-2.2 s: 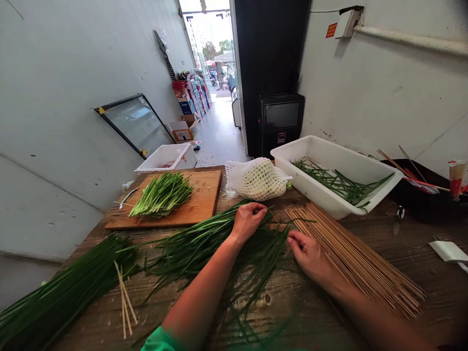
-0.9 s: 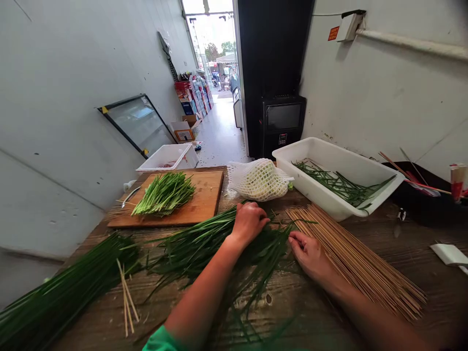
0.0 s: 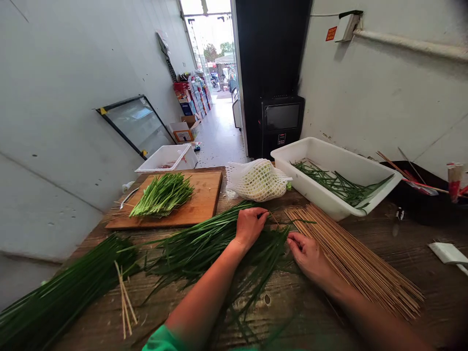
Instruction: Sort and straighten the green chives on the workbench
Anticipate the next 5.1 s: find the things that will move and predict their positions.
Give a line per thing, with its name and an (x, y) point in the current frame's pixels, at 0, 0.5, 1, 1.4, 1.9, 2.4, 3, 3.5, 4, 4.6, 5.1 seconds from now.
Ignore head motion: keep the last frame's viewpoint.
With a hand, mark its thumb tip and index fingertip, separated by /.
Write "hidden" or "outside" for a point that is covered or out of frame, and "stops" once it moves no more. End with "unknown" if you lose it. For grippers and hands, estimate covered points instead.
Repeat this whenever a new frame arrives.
left hand: (267, 212)/(270, 212) (266, 212)/(268, 212) (267, 213)/(270, 214) (282, 225)/(285, 229) (286, 227)/(285, 228) (260, 213)/(261, 217) (267, 208)/(268, 208) (265, 209)/(268, 207) (267, 208)/(269, 208) (267, 208)/(269, 208) (280, 222)/(286, 221)
right hand: (288, 239)/(284, 246) (288, 239)/(284, 245) (288, 239)/(285, 246) (290, 235)/(286, 241) (289, 235)/(283, 235) (287, 237)/(283, 238) (288, 239)/(283, 240) (288, 239)/(282, 240) (288, 239)/(281, 240) (288, 239)/(281, 240) (290, 234)/(285, 236)

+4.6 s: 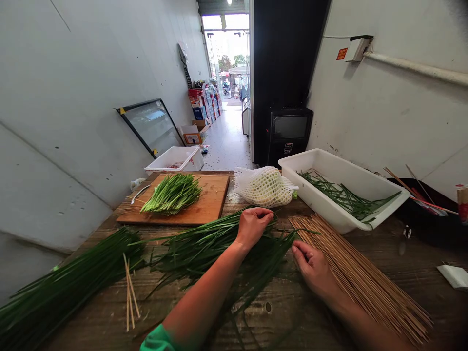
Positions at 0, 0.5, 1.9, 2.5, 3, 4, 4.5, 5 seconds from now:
left hand: (273, 214)/(274, 215) (285, 230)/(290, 229) (239, 239)/(242, 221) (243, 234)/(247, 235) (261, 227)/(264, 228) (273, 223)/(277, 223) (256, 235)/(256, 235) (256, 225)/(257, 227)
right hand: (292, 247)/(285, 248) (294, 243)/(289, 244) (294, 244)/(289, 246) (297, 244)/(291, 244) (296, 247)/(289, 246) (292, 248)/(288, 256) (292, 249)/(287, 254) (289, 253)/(285, 258)

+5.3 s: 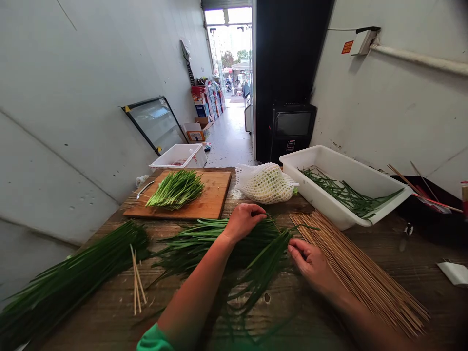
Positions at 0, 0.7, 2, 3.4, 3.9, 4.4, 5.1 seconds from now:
small bunch of green chives: (268, 262) (268, 263) (269, 262) (269, 261) (272, 260) (276, 253) (271, 259)
left hand: (266, 215)/(267, 214) (265, 217)/(266, 215) (271, 218)/(271, 214) (273, 219)/(273, 216) (264, 228)/(264, 226) (271, 224)/(270, 223) (271, 212)/(274, 211)
right hand: (288, 246)/(285, 253) (289, 246)/(285, 255) (289, 245)/(285, 253) (290, 244)/(286, 252) (292, 243)/(288, 246) (293, 245)/(291, 244) (290, 244)/(286, 249)

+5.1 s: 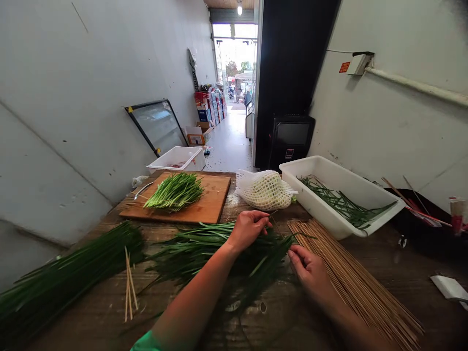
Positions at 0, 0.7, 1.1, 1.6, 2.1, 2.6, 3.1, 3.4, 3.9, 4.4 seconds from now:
left hand: (269, 218)/(272, 218) (273, 229)/(279, 227) (245, 229)/(249, 232) (250, 227)/(251, 227) (267, 220)/(268, 219) (267, 221)/(268, 220) (268, 220)/(267, 221) (268, 221)/(269, 223) (262, 228)/(267, 230) (253, 242)/(251, 241)

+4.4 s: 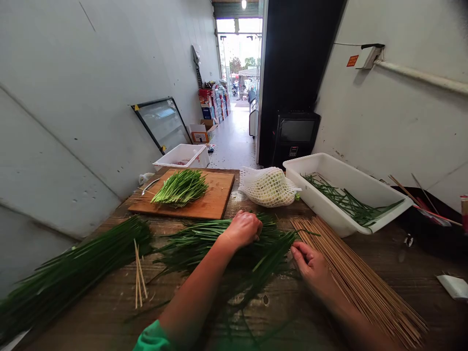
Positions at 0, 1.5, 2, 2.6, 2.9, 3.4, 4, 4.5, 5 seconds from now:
left hand: (257, 238)/(255, 237) (266, 215)/(270, 217) (269, 218)/(272, 219) (279, 234)/(283, 235) (264, 225)/(266, 227) (263, 233)/(263, 230) (267, 221)/(273, 219) (269, 215)/(272, 213) (270, 216)/(273, 213)

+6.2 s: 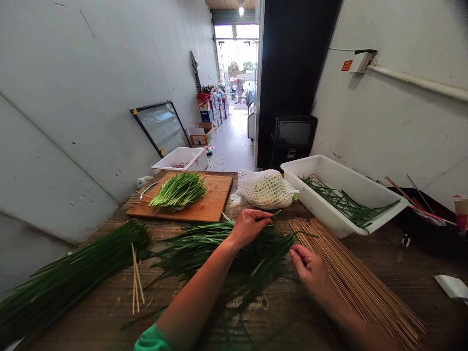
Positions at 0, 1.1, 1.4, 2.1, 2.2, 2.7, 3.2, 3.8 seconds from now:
left hand: (271, 220)/(274, 217) (254, 238)/(258, 238) (269, 218)/(272, 218) (272, 218)/(274, 219) (271, 217)/(274, 219) (272, 232)/(278, 232) (262, 234)/(260, 231) (270, 217)/(272, 219)

